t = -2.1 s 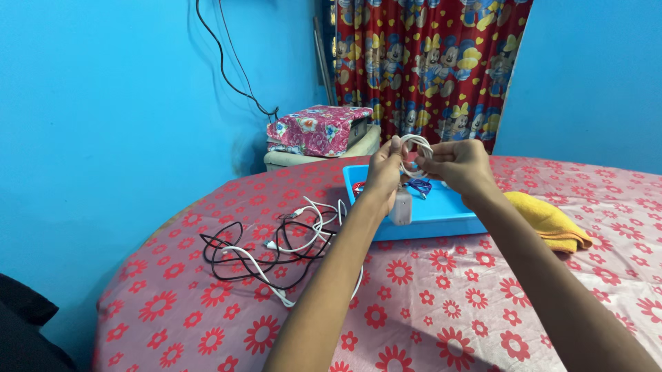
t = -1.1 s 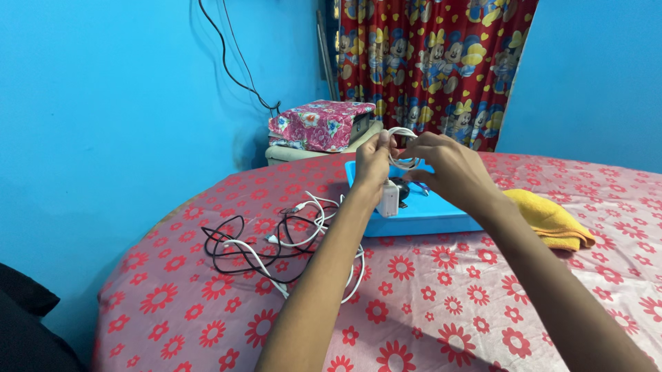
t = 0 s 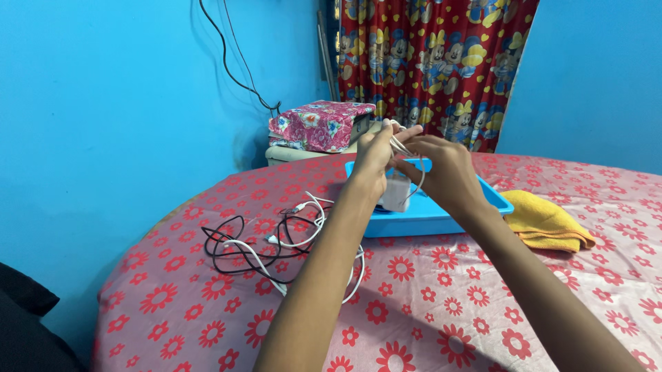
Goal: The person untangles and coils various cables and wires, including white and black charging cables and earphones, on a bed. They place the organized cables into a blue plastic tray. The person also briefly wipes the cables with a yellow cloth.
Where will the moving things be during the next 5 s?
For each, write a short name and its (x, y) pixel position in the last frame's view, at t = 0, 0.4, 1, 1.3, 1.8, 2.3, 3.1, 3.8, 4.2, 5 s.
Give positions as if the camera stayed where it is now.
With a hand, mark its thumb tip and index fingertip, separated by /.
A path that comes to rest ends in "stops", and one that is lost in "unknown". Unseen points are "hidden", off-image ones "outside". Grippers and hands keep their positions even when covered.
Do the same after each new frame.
white charger with coiled cable: (398, 174) (412, 169) (405, 171) (409, 169) (406, 165) (413, 176) (423, 172) (417, 177) (424, 165) (414, 157)
left hand: (386, 119)/(400, 129) (389, 121)/(400, 130) (391, 114)/(392, 133) (386, 111)/(408, 132) (382, 114)/(406, 126) (399, 119)/(418, 139) (409, 123)/(415, 139) (402, 136)/(408, 144) (420, 161)/(417, 162) (412, 158)/(402, 126)
right hand: (396, 166)/(400, 147) (409, 158)/(408, 154) (416, 158)/(402, 159) (415, 158)/(417, 156) (429, 145)/(430, 136) (429, 146)/(429, 141) (430, 139)/(430, 121) (425, 144)/(414, 140) (435, 131)/(432, 117) (435, 154)/(429, 142)

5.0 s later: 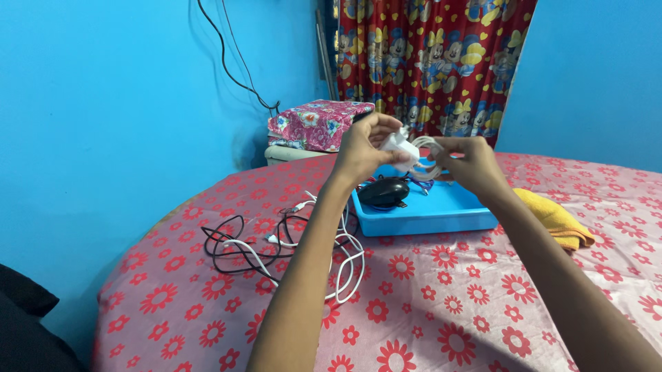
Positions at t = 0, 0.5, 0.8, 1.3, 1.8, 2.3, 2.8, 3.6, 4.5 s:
white charger with coiled cable: (413, 156) (406, 156) (404, 148) (409, 146) (411, 177) (404, 191) (410, 198) stops
black wire with frayed ends: (259, 254) (259, 254) (259, 254) (259, 254) (259, 254) (259, 254) (259, 254) (293, 244) (326, 160)
black computer mouse: (385, 191) (385, 191) (385, 191) (385, 191) (394, 185) (389, 190) (391, 188) (371, 200) (371, 200)
thin black cable: (271, 262) (271, 262) (271, 262) (271, 262) (271, 262) (271, 262) (271, 262) (271, 262) (271, 242)
loose white charging cable: (293, 246) (293, 246) (293, 246) (293, 246) (293, 246) (293, 246) (293, 246) (293, 246) (326, 250)
left hand: (411, 157)/(400, 125) (410, 133)/(427, 137) (410, 134)/(409, 151) (428, 140)/(416, 169) (388, 194)/(395, 178) (388, 195)/(392, 182) (395, 189)/(390, 182) (308, 201)/(301, 202) (327, 167)/(322, 174)
right hand: (433, 153)/(428, 141) (420, 158)/(413, 153) (428, 160)/(413, 141) (429, 149)/(425, 153) (424, 170)/(434, 176) (415, 182)/(434, 188) (430, 176)/(436, 176) (338, 233)/(327, 228) (355, 109)/(359, 111)

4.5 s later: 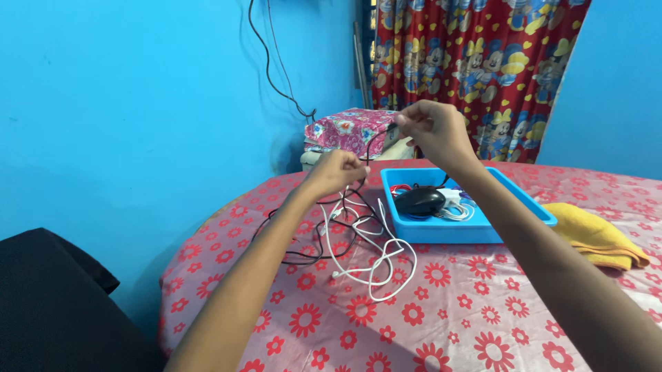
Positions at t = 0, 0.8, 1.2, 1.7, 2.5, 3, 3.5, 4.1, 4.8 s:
black wire with frayed ends: (367, 165) (367, 149) (364, 129) (352, 146) (342, 154) (341, 148) (351, 148) (410, 192) (399, 111)
thin black cable: (316, 238) (342, 234) (338, 210) (341, 201) (325, 204) (309, 203) (304, 200) (303, 208) (340, 225)
left hand: (367, 171)/(361, 178) (375, 167)/(378, 167) (352, 169)/(344, 179) (363, 113)/(366, 127) (324, 163)/(314, 173) (303, 133)/(308, 147) (274, 125)/(284, 138) (287, 135)/(255, 137) (384, 170)/(377, 169)
right hand: (398, 118)/(401, 120) (390, 107)/(383, 121) (425, 80)/(413, 99) (357, 138)/(355, 147) (343, 135)/(342, 143) (352, 132)/(349, 140) (353, 161)/(344, 168) (404, 141)/(404, 164) (455, 24)/(428, 44)

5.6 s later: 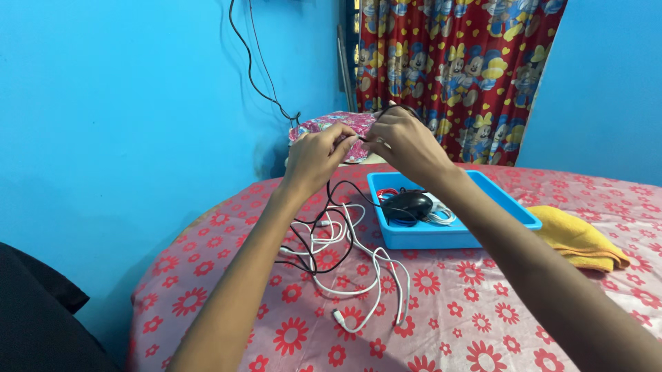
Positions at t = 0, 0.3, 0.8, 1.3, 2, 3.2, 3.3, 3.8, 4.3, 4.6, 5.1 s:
black wire with frayed ends: (362, 139) (384, 122) (496, 108) (495, 159) (476, 195) (486, 222) (474, 223) (506, 223) (439, 140) (445, 174) (439, 176)
yellow cloth: (574, 239) (574, 239) (574, 239) (574, 239) (574, 239) (457, 183) (459, 186) (475, 176) (555, 157) (531, 171) (478, 175)
thin black cable: (323, 232) (271, 261) stops
left hand: (356, 140)/(351, 136) (351, 208)/(336, 174) (328, 174)/(313, 168) (440, 141)/(436, 165) (445, 179)/(447, 187) (426, 168)/(431, 163) (430, 171)/(436, 164) (432, 156)/(432, 153) (328, 144)/(326, 146) (329, 148)/(330, 138) (440, 184)/(430, 171)
right hand: (366, 149)/(370, 140) (398, 128)/(407, 127) (455, 118)/(466, 114) (484, 138)/(495, 133) (547, 230)/(546, 201) (439, 181)/(433, 146) (442, 184)/(435, 150) (472, 168)/(464, 149) (565, 151)/(565, 139) (543, 167)/(534, 154) (478, 172)/(468, 147)

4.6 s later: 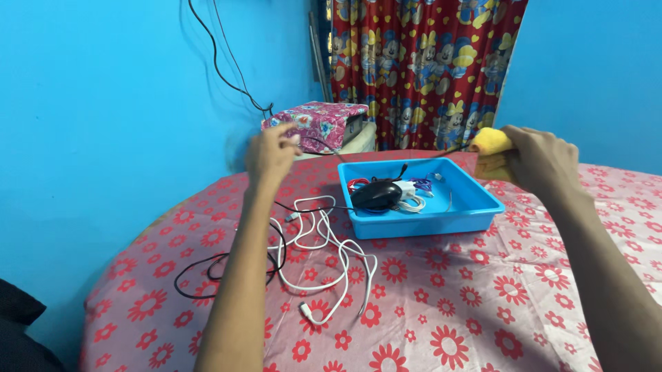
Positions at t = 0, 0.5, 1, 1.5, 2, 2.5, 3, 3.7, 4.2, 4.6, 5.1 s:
black wire with frayed ends: (414, 159) (407, 162) (404, 130) (346, 130) (414, 237) (417, 222) (434, 182) outside (381, 44) (353, 72) (399, 49)
yellow cloth: (493, 153) (431, 156) (455, 143) (549, 203) (557, 229) stops
left hand: (295, 135)/(296, 125) (408, 169)/(398, 157) (367, 137)/(365, 131) (351, 136)/(335, 106) (395, 115)/(397, 105) (373, 100)/(384, 103) (378, 59)/(386, 61) (380, 1)/(409, 10) outside (349, 26)/(362, 32) (395, 27)/(430, 31)
right hand: (509, 150)/(500, 137) (444, 156)/(434, 130) (461, 144)/(461, 120) (539, 172)/(568, 138) (420, 146)/(429, 107) (390, 127)/(381, 112) (372, 132)/(374, 135) outside (384, 71)/(389, 71) (391, 92)/(394, 89) outside/(421, 2)

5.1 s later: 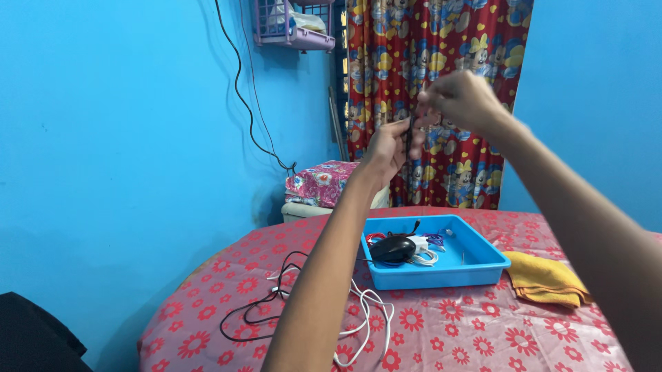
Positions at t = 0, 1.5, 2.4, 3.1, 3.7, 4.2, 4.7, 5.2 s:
black wire with frayed ends: (410, 134) (417, 224) (413, 224) (411, 219) (420, 215) (412, 221) (407, 220) (411, 215)
left hand: (406, 120)/(434, 122) (403, 205)/(412, 220) (400, 208)/(405, 223) (397, 204)/(401, 220) (403, 206)/(412, 219) (395, 209)/(403, 222) (387, 208)/(398, 220) (394, 206)/(402, 217)
right hand: (420, 96)/(425, 102) (428, 225)/(431, 202) (421, 218)/(422, 227) (430, 219)/(430, 213) (436, 209)/(436, 214) (430, 218)/(426, 217) (426, 227)/(426, 216) (431, 216)/(429, 208)

